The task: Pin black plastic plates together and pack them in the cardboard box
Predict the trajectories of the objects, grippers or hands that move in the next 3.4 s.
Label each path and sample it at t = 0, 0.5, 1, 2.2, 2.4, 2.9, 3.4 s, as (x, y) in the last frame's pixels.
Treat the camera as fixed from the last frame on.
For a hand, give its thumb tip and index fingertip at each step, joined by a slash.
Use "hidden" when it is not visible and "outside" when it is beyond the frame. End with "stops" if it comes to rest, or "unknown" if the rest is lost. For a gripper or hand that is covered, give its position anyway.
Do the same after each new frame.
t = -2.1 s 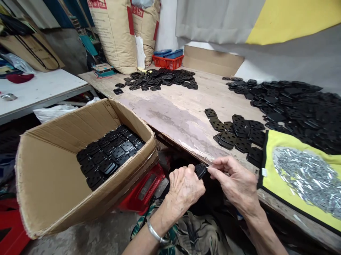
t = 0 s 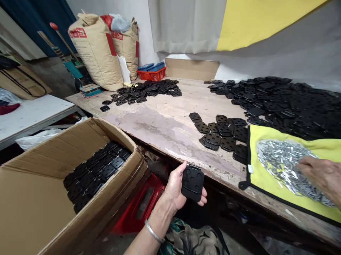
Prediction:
black plastic plate pair: (192, 183) (189, 194) (182, 192) (105, 134) (80, 129) (105, 155) (115, 156)
small metal pin: hidden (199, 178) (188, 179) hidden hidden hidden hidden
left hand: (184, 163)/(203, 182) (182, 173)/(200, 193) (176, 172)/(191, 193) (94, 126)/(110, 124) (75, 121)/(84, 122) (98, 148)/(102, 150) (109, 155)/(111, 157)

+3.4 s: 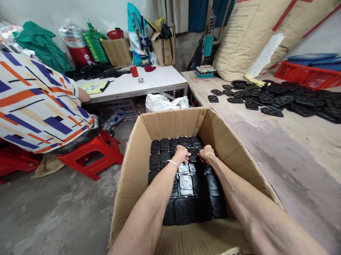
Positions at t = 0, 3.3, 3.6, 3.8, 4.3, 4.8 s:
left hand: (190, 149)/(188, 151) outside outside outside unknown

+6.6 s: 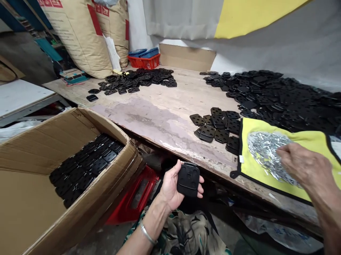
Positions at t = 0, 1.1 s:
black plastic plate pair: (188, 179) (161, 184)
left hand: (179, 159)/(199, 172) (154, 167)/(164, 173)
right hand: (270, 150)/(276, 157) (170, 170)/(168, 171)

